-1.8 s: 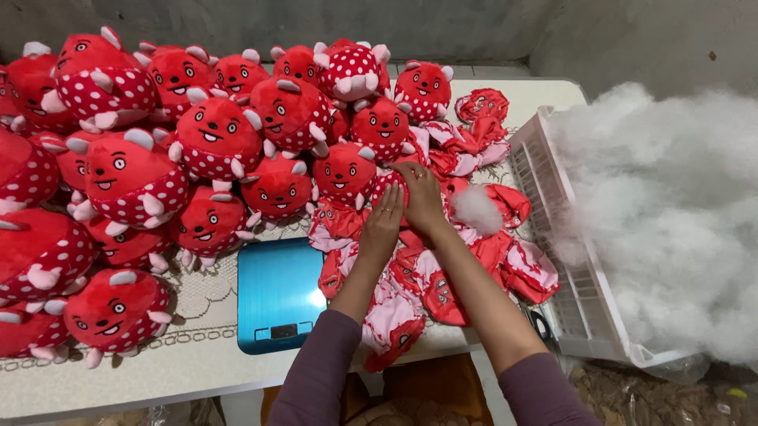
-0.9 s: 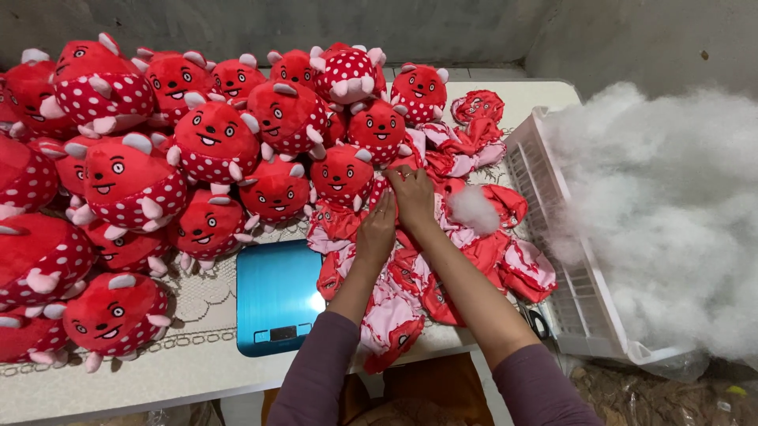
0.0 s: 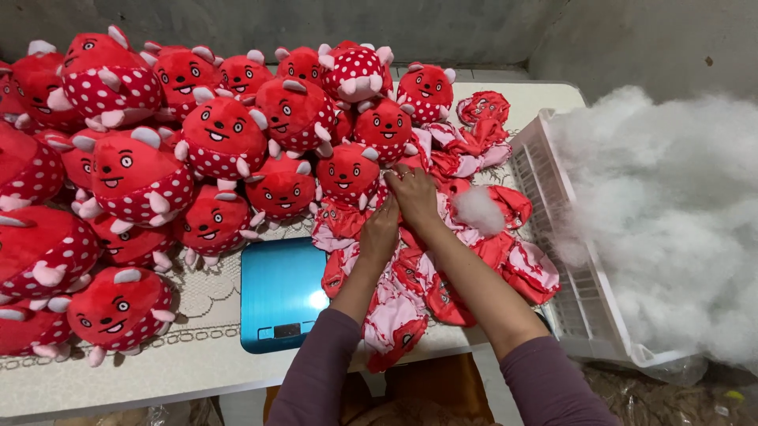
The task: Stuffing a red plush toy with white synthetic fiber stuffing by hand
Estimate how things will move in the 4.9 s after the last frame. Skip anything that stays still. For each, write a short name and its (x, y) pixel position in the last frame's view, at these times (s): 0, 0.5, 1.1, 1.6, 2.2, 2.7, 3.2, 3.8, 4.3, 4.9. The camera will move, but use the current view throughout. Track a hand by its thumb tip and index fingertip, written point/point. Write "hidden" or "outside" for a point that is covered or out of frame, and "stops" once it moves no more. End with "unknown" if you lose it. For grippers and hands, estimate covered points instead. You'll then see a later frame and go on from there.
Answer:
partly stuffed red polka-dot plush toy: (390, 196) (403, 194) (402, 192) (406, 190) stops
small clump of white stuffing: (478, 209) (478, 209) (478, 209) (478, 209) (478, 209) (478, 209) (478, 209) (465, 213) (459, 214) (458, 213)
left hand: (388, 217)/(396, 196) (392, 210)/(399, 185) (392, 215)/(402, 190) (389, 211)/(391, 182) (389, 211)/(401, 184) (388, 215)/(399, 197) (393, 214)/(405, 188) (452, 218)/(471, 188) (452, 205)/(452, 199) (449, 202)/(457, 187)
right hand: (393, 183)/(387, 174) (410, 219)/(411, 181) (411, 204)/(404, 192) (409, 204)/(420, 179) (413, 205)/(406, 196) (415, 209)/(400, 189) (414, 211)/(404, 190) (466, 215)/(467, 193) (467, 203)/(463, 184) (458, 204)/(461, 190)

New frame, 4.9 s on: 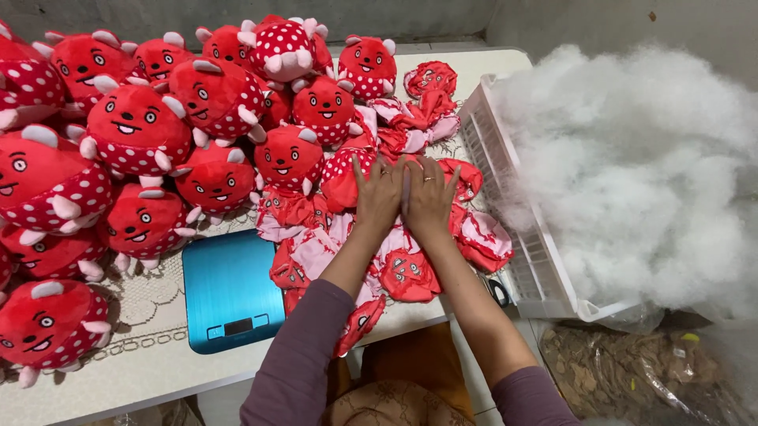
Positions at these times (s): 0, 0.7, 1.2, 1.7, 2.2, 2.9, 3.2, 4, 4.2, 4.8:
small clump of white stuffing: (406, 189) (429, 187) (433, 177) stops
tuft of white stuffing: hidden (385, 192) (372, 187) (354, 202) hidden hidden hidden hidden hidden hidden
left hand: (397, 179)/(404, 162) (392, 185)/(377, 178) (375, 204)/(364, 172) (349, 189)/(340, 163) (350, 194)/(347, 164) (350, 193)/(343, 162) (355, 201)/(350, 165) (343, 193)/(351, 170) stops
right hand: (408, 180)/(409, 165) (408, 193)/(419, 173) (367, 196)/(362, 164) (358, 202)/(352, 194) (362, 174)/(355, 154) (353, 173)/(349, 161) (360, 187)/(341, 150) (359, 173)/(340, 146) (364, 181)/(340, 144) (366, 187)/(334, 143)

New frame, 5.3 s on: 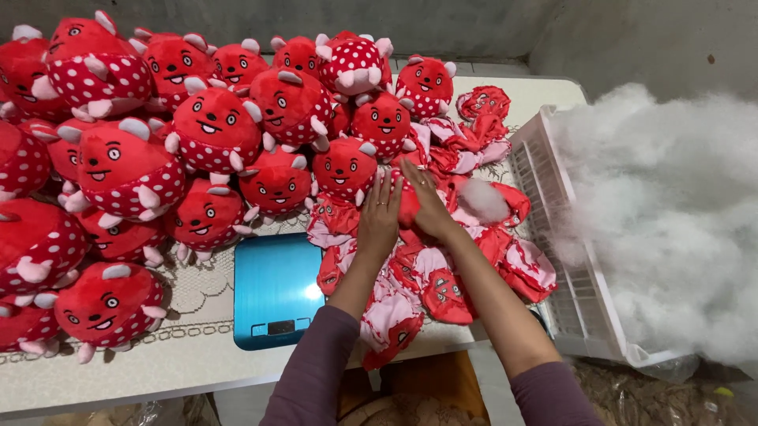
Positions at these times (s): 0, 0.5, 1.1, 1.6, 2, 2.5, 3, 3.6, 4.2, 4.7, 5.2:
small clump of white stuffing: (483, 201) (483, 201) (483, 201) (483, 201) (483, 201) (483, 201) (483, 201) (483, 201) (483, 201) (458, 200) (456, 204)
left hand: (390, 205)/(401, 178) (387, 208)/(397, 186) (393, 223)/(406, 182) (406, 213)/(400, 188) (402, 213)/(401, 186) (393, 209)/(398, 184) (391, 210)/(397, 182) (385, 213)/(392, 184) (404, 219)/(414, 182) (445, 202)/(458, 179) (445, 200)/(457, 179)
right hand: (399, 211)/(398, 160) (416, 208)/(392, 163) (420, 218)/(406, 155) (413, 218)/(408, 179) (413, 199)/(408, 194) (417, 209)/(407, 189) (411, 208)/(405, 193) (408, 192)/(398, 165) (425, 205)/(418, 180) (454, 209)/(463, 181) (464, 196)/(462, 181)

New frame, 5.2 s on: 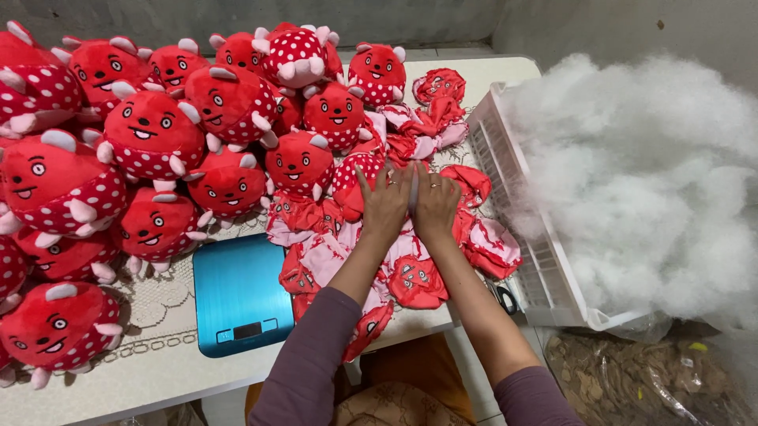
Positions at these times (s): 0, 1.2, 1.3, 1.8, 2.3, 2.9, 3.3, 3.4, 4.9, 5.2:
small clump of white stuffing: (413, 191) hidden hidden (414, 196) (415, 197) (429, 188) (435, 189) stops
tuft of white stuffing: hidden hidden hidden hidden hidden (385, 207) (378, 199) (376, 195) hidden hidden
left hand: (402, 187)/(412, 165) (404, 186)/(412, 163) (403, 190)/(407, 169) (399, 193)/(403, 181) (396, 192)/(397, 185) (400, 208)/(377, 193) (377, 206)/(371, 185) (377, 209)/(370, 177) (357, 195)/(352, 172) (358, 197)/(354, 175)
right hand: (421, 181)/(418, 166) (414, 183)/(416, 186) (415, 183)/(413, 181) (419, 182)/(427, 191) (424, 185)/(429, 189) (421, 182)/(430, 175) (359, 210)/(360, 177) (352, 215)/(358, 175) (365, 204)/(363, 186) (365, 194)/(368, 177)

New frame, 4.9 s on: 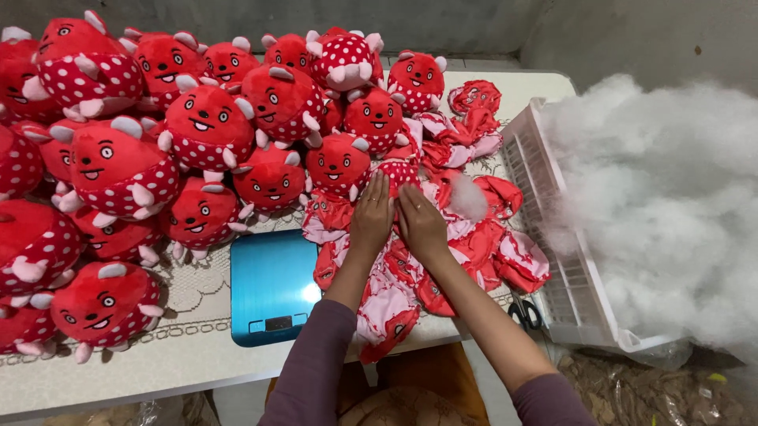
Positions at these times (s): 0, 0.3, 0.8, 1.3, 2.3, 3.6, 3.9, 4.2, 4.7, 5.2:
left hand: (392, 198)/(389, 176) (393, 200)/(391, 178) (398, 217)/(398, 175) (399, 215)/(397, 183) (390, 221)/(392, 186) (388, 215)/(398, 179) (391, 212)/(394, 180) (387, 204)/(395, 192) (392, 200)/(403, 185) (382, 200)/(390, 194)
right hand: (398, 207)/(398, 190) (397, 198)/(403, 182) (397, 183)/(399, 150) (405, 188)/(392, 155) (402, 194)/(386, 159) (406, 199)/(401, 187) (403, 202)/(403, 186) (404, 203)/(392, 182) (411, 204)/(404, 199) (402, 205)/(401, 200)

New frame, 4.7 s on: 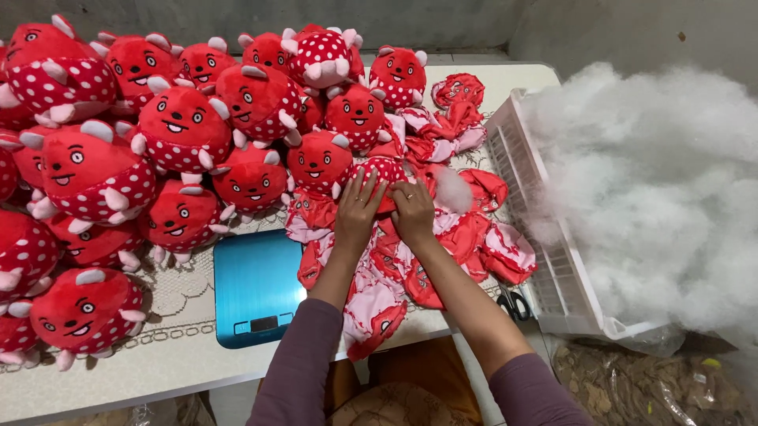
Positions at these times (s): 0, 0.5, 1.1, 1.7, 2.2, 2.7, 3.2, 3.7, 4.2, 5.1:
small clump of white stuffing: (451, 189) (451, 189) (451, 189) (432, 195) (435, 196) (453, 192) (460, 198) stops
tuft of white stuffing: hidden hidden hidden hidden hidden (417, 197) (410, 179) (382, 195) hidden hidden
left hand: (376, 196)/(386, 181) (368, 197)/(376, 191) (367, 195)/(375, 180) (420, 199)/(433, 166) (422, 190)/(421, 189) (418, 206)/(409, 185) (396, 199)/(382, 164) (372, 190)/(368, 169) (383, 197)/(383, 181) (365, 199)/(374, 171)
right hand: (396, 200)/(389, 196) (388, 201)/(387, 197) (387, 198)/(379, 188) (437, 199)/(443, 163) (445, 191)/(441, 180) (437, 189)/(448, 173) (405, 192)/(410, 160) (384, 205)/(381, 197) (382, 170)/(383, 152) (375, 172)/(378, 142)

